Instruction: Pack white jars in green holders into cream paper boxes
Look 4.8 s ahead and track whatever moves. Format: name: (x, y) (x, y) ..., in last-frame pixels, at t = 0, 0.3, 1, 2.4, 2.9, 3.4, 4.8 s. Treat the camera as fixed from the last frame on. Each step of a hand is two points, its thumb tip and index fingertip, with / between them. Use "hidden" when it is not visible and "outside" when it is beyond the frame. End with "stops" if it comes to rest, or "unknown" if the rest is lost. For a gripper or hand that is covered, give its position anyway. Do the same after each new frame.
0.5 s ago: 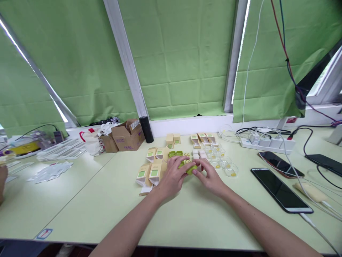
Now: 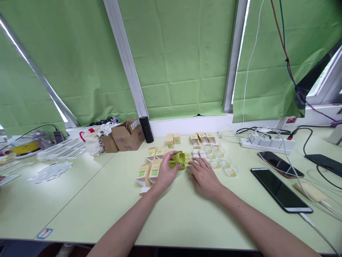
green plastic holder: (181, 158) (182, 158) (182, 159) (187, 162) (188, 163) (189, 167) (190, 169)
left hand: (180, 164)/(178, 153) (182, 165)/(179, 153) (184, 166)/(180, 154) (188, 169)/(185, 157) (188, 169)/(185, 157) (188, 173)/(189, 161) (190, 176)/(191, 164)
right hand: (193, 175)/(187, 169) (187, 178)/(185, 173) (197, 166)/(193, 169) (200, 159)/(199, 158) (195, 165)/(196, 163) (196, 169)/(191, 167) (196, 170)/(193, 172)

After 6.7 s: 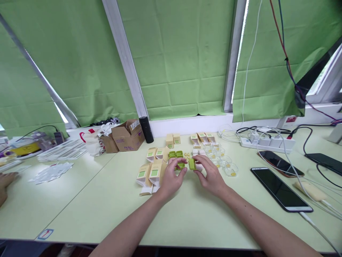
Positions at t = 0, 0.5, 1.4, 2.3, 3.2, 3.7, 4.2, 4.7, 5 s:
right hand: (197, 169)/(192, 158) (195, 171)/(191, 163) (195, 171)/(191, 162) (196, 171)/(192, 161) (198, 169)/(194, 158) (196, 170)/(192, 162) (195, 172)/(189, 167) stops

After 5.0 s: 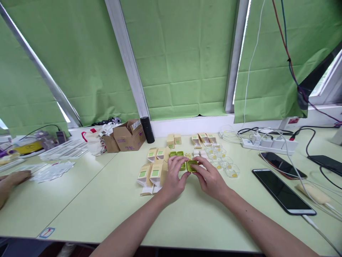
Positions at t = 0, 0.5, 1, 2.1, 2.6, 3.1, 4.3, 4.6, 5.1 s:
green plastic holder: (192, 166) (192, 166) (192, 165) (195, 167) (187, 158) stops
small cream plastic loop: hidden hidden hidden (194, 167) (182, 158) hidden hidden hidden hidden
small white jar: hidden hidden hidden hidden (200, 168) (199, 167) (202, 158) (200, 159) (200, 161)
left hand: (188, 171)/(190, 160) (188, 171)/(190, 161) (188, 171)/(190, 160) (192, 172)/(199, 159) (191, 162)/(187, 152) (190, 164)/(185, 153) stops
right hand: (197, 171)/(189, 166) (198, 171)/(189, 168) (198, 171)/(189, 166) (199, 161)/(199, 168) (207, 157)/(206, 161) (203, 170)/(198, 166) (205, 157)/(203, 157) (204, 158)/(201, 158) (201, 162)/(201, 157)

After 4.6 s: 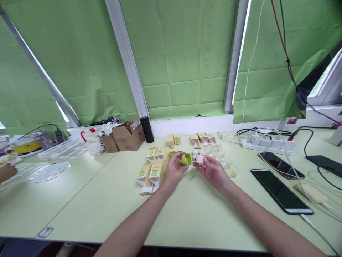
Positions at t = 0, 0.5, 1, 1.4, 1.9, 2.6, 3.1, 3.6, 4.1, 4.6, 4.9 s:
green plastic holder: (186, 159) (187, 160) (187, 160) (186, 160) (189, 161) (191, 164) (192, 165) (193, 165) (193, 165) (190, 159) (193, 163)
left hand: (190, 166)/(184, 154) (190, 166)/(185, 154) (190, 166)/(186, 155) (190, 166)/(185, 154) (191, 168)/(189, 156) (193, 171)/(192, 158) (194, 172)/(192, 159) (196, 172)/(193, 161) (195, 172)/(193, 161) (193, 164)/(190, 153) (191, 161)/(192, 158)
right hand: (203, 158)/(200, 158) (201, 162)/(201, 157) (198, 163)/(199, 157) (199, 163)/(199, 154) (199, 160)/(197, 158) (197, 161)/(195, 161) (198, 161)/(196, 164) (197, 162)/(196, 166) (196, 162)/(196, 166) (199, 161)/(195, 165) (195, 169)/(193, 158)

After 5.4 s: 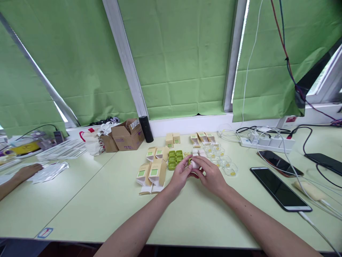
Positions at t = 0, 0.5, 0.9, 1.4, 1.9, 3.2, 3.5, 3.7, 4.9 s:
small white jar: (194, 163) (193, 165) (191, 165) (191, 165) (191, 166) (191, 165) (191, 165) (191, 165) (196, 156)
left hand: (194, 165)/(194, 155) (193, 162)/(193, 158) (193, 163)/(191, 159) (192, 162)/(191, 159) (196, 165)/(193, 157) (196, 163)/(194, 159) (196, 164)/(195, 159) (196, 163)/(195, 159) (189, 161)/(187, 153)
right hand: (196, 168)/(190, 159) (195, 168)/(188, 158) (197, 169)/(188, 159) (196, 169)/(189, 159) (196, 170)/(189, 159) (197, 168)/(189, 160) (197, 168)/(189, 161) (197, 168)/(189, 161) (198, 161)/(196, 154)

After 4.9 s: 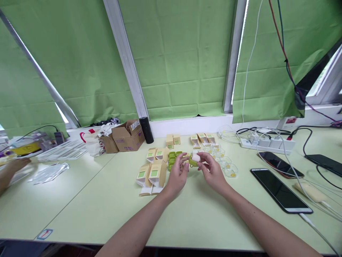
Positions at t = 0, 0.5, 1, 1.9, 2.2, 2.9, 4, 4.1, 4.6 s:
green plastic holder: (193, 161) (196, 163) (193, 163) (185, 156) (183, 155) stops
small white jar: (196, 157) (198, 160) (196, 159) (189, 158) (188, 157) (185, 156) (184, 155) (185, 156) (187, 157)
clear plastic cover with yellow spot: (231, 171) (231, 171) (231, 171) (228, 170) (227, 170) (195, 174) (199, 161) (199, 162) (197, 164)
left hand: (189, 162)/(187, 154) (189, 168)/(196, 158) (191, 168)/(192, 156) (185, 157)/(187, 163) (184, 156)/(186, 161) (182, 156)/(185, 160) stops
right hand: (198, 162)/(197, 155) (199, 158)/(196, 159) (200, 159)/(197, 164) (223, 159)/(226, 162) (227, 170)/(229, 166) (196, 172)/(196, 172) (205, 157)/(196, 155) (204, 157)/(196, 153) (197, 163)/(199, 157)

